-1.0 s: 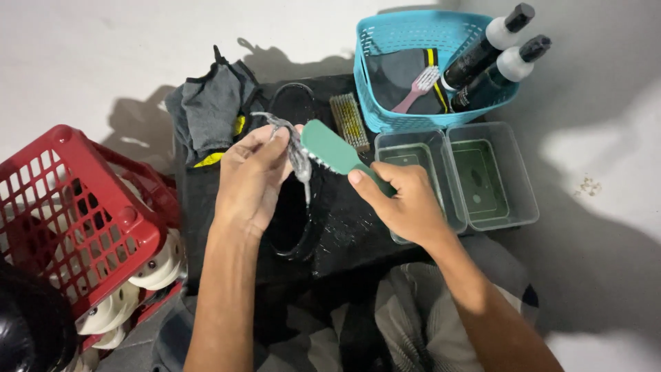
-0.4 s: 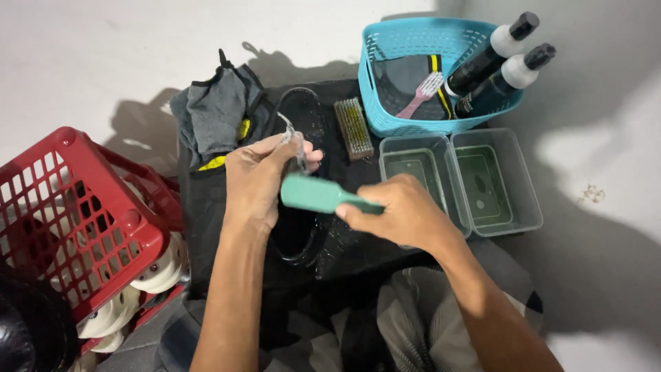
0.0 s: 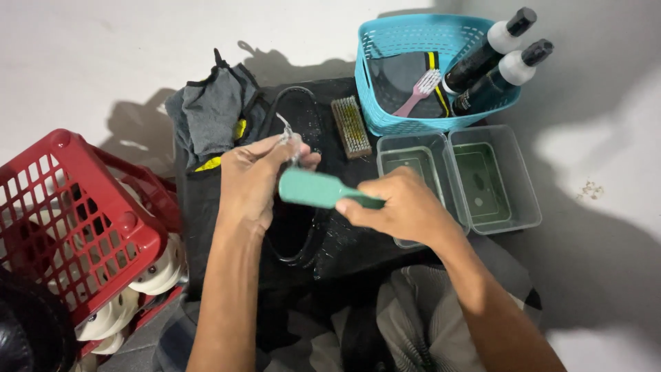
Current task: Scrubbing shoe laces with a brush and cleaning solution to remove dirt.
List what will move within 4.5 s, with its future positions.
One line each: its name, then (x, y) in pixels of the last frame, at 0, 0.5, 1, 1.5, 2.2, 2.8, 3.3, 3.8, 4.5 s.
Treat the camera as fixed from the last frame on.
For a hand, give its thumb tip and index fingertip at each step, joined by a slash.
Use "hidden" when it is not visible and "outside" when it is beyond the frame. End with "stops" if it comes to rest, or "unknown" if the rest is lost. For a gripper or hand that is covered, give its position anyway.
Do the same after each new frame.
green scrub brush: (326, 191) (327, 170) (313, 208) (331, 177) (321, 198) (340, 156) (355, 124) (333, 153) (332, 139)
gray shoelace bundle: (293, 150) (282, 153) (285, 153) (283, 155) (279, 150) (290, 140) (305, 148) (293, 159) (300, 150)
left hand: (302, 141)/(305, 140) (296, 132)/(298, 128) (285, 134)/(286, 126) (290, 133)/(293, 125) (278, 125)/(285, 122) (295, 146)/(299, 130) (294, 154)/(310, 152) (288, 154)/(305, 156) (293, 148)/(312, 154)
right hand: (339, 205)/(383, 218) (337, 186)/(377, 207) (327, 215)/(363, 231) (344, 192)/(378, 213) (337, 208)/(375, 225) (351, 171)/(380, 205) (363, 147)/(391, 182) (341, 166)/(365, 198) (342, 154)/(370, 188)

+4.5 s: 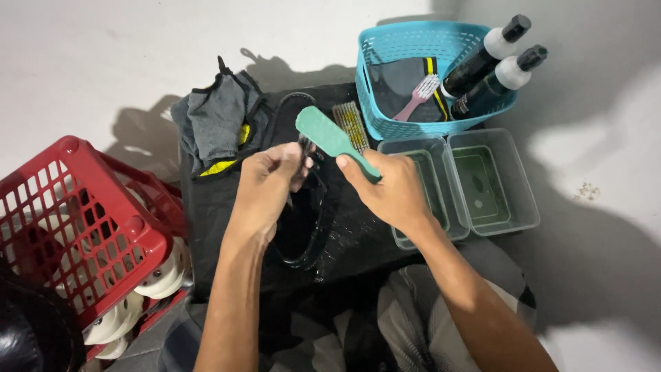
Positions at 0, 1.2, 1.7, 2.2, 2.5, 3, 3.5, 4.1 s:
green scrub brush: (335, 142) (335, 144) (359, 126) (338, 145) (348, 135) (334, 148) (348, 133) (350, 132)
left hand: (297, 151)/(316, 157) (304, 159)/(319, 172) (305, 155)/(321, 162) (301, 160)/(319, 165) (309, 182)/(324, 178) (304, 153)/(316, 178) (310, 151)/(321, 187) (326, 155)/(313, 146)
right hand: (345, 156)/(372, 189) (344, 156)/(368, 188) (367, 146)/(387, 186) (341, 165)/(367, 193) (352, 155)/(378, 183) (343, 162)/(368, 194) (356, 153)/(384, 186) (358, 147)/(388, 183)

